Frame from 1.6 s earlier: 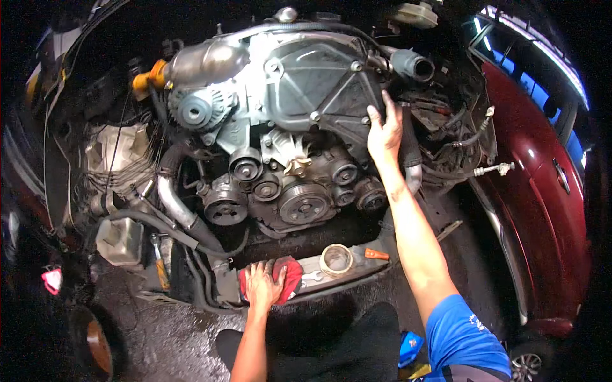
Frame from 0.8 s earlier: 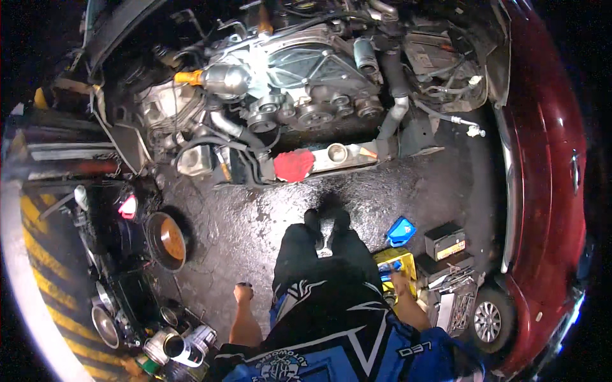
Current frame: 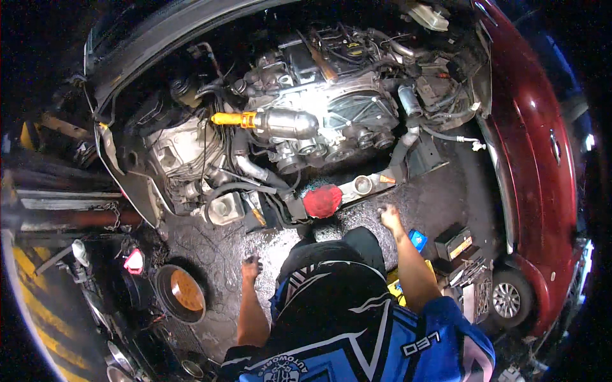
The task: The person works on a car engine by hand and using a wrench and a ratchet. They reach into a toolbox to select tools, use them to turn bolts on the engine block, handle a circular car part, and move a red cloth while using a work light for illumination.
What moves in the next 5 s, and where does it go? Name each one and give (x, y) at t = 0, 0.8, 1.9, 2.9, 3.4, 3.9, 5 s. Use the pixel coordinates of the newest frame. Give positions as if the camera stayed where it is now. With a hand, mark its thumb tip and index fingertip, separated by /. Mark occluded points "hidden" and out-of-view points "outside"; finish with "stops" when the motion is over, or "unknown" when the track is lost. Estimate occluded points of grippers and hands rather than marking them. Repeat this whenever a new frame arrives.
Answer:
ratchet with yellow handle: (255, 211) (255, 211) (256, 213) (259, 217) (377, 234) (398, 240) (441, 194)
short silver socket: hidden hidden (246, 197) (338, 211) (400, 220) (439, 323) (463, 296)
left hand: (257, 254)/(260, 259) (242, 204)/(244, 219) (261, 224)/(253, 231) (260, 218)/(265, 222) (373, 252)/(376, 242) (416, 260)/(412, 249) (463, 209)/(451, 200)
right hand: (379, 208)/(379, 207) (380, 232)/(377, 234) (384, 266)/(384, 267) (363, 241)/(366, 237) (415, 239)/(412, 224) (441, 326)/(440, 322) (472, 299)/(468, 299)

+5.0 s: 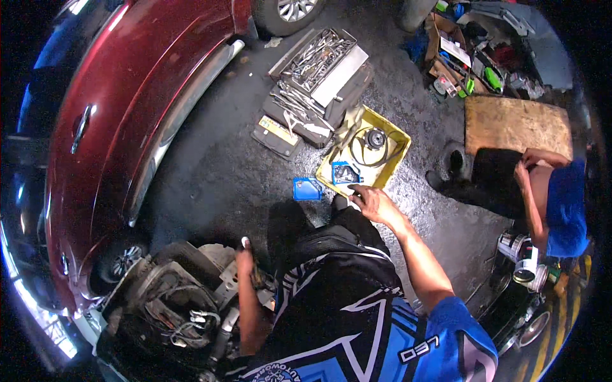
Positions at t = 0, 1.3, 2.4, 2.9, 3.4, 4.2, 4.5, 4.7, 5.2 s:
ratchet with yellow handle: (251, 263) hidden hidden hidden hidden (411, 311) (413, 341) (419, 359) outside
long silver socket: hidden hidden hidden (315, 76) (325, 103) (416, 324) (403, 351) (405, 362) outside
short silver socket: (352, 198) (314, 79) hidden hidden hidden hidden hidden hidden hidden
left hand: (249, 239)/(248, 249) (225, 214)/(223, 228) (219, 211)/(218, 222) (217, 210)/(216, 221) (212, 205)/(210, 215) (426, 321)/(419, 317) (414, 357)/(409, 350) (413, 370)/(409, 364) (334, 380)/outside
right hand: (352, 199)/(354, 191) (312, 81)/(316, 78) (309, 86)/(313, 90) (317, 76)/(315, 78) (329, 105)/(325, 101) (412, 329)/(417, 318) (402, 352)/(408, 347) (407, 362)/(409, 361) outside/(327, 380)

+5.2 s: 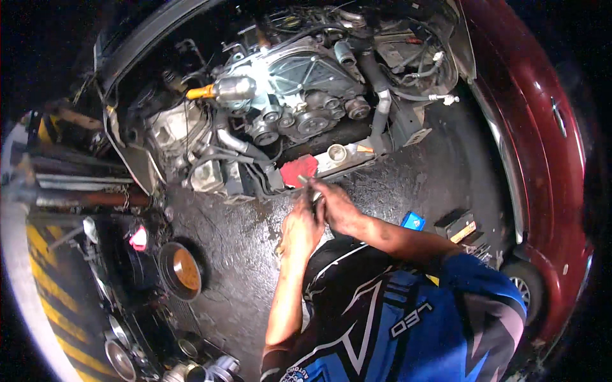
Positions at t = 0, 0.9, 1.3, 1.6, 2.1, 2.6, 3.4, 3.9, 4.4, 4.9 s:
ratchet with yellow handle: (299, 220) (325, 112) (323, 108) (325, 110) (323, 120) (322, 118) (310, 99) (310, 108) (304, 118) (298, 129)
long silver socket: (306, 181) (336, 87) (334, 85) (336, 88) (333, 90) (326, 89) (317, 66) (318, 72) (320, 77) (297, 97)
left hand: (321, 204)/(307, 187) (321, 116)/(316, 118) (309, 118)/(307, 110) (321, 117)/(312, 117) (326, 124)/(320, 128) (325, 128)/(315, 128) (317, 106)/(302, 112) (316, 119)/(304, 122) (342, 129)/(338, 128) (234, 123)/(232, 128)
right hand: (311, 185)/(303, 184) (340, 87)/(336, 87) (336, 85)/(335, 85) (338, 88)/(335, 88) (333, 94)/(330, 95) (326, 92)/(324, 95) (322, 70)/(314, 71) (318, 75)/(316, 81) (319, 86)/(329, 81) (300, 103)/(296, 104)

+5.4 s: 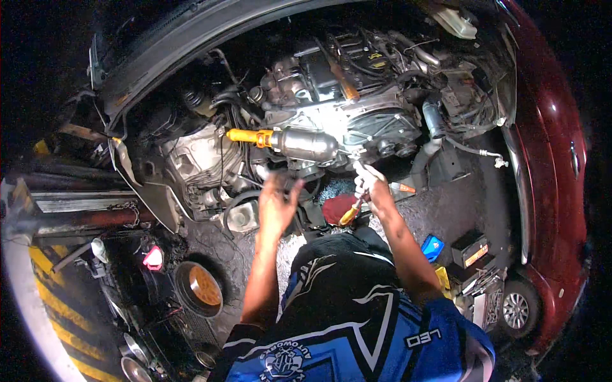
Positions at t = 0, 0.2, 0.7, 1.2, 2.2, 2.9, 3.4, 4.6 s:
ratchet with yellow handle: (356, 207) (360, 212) (353, 211) (334, 192) (328, 181) (342, 169) (344, 168) (320, 172)
long silver socket: (359, 166) (368, 175) (361, 178) (356, 164) (344, 149) (351, 145) (352, 142) (324, 148)
left hand: (300, 183)/(290, 176) (264, 159)/(259, 134) (345, 223)/(343, 203) (341, 197)/(336, 189) (337, 185)/(328, 180) (349, 178)/(349, 168) (343, 185)/(347, 174) (322, 184)/(320, 177)
right hand: (359, 167)/(356, 169) (368, 174)/(364, 171) (365, 181)/(358, 174) (353, 177)/(354, 164) (342, 163)/(347, 147) (342, 165)/(355, 138) (337, 168)/(345, 142) (320, 159)/(321, 148)

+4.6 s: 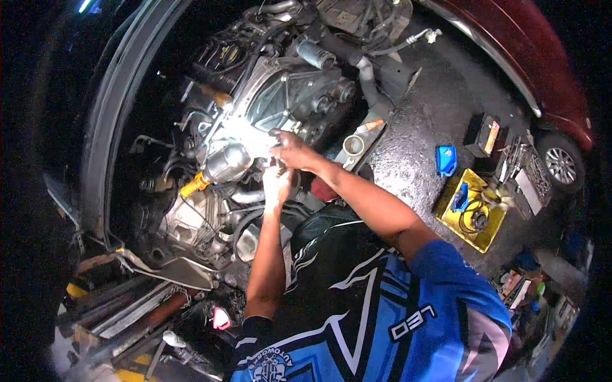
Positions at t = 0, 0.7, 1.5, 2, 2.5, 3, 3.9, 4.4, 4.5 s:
ratchet with yellow handle: (279, 162) (438, 239) (465, 225) (466, 227) (457, 225) (462, 223) (411, 155) (400, 127) (399, 127)
long silver socket: (268, 140) (386, 179) (457, 208) (453, 215) (438, 215) (447, 216) (399, 141) (396, 112) (394, 112)
left hand: (290, 171)/(285, 166) (305, 263)/(305, 268) (353, 266)/(356, 266) (370, 282)/(373, 283) (357, 270)/(362, 269) (371, 275)/(375, 275) (341, 214)/(335, 210) (335, 171)/(325, 167) (335, 170)/(325, 167)
right hand: (268, 152)/(267, 141) (422, 220)/(427, 219) (452, 219)/(452, 211) (453, 225)/(455, 217) (442, 226)/(444, 214) (451, 226)/(451, 214) (397, 151)/(405, 142) (387, 119)/(398, 113) (384, 119)/(396, 112)

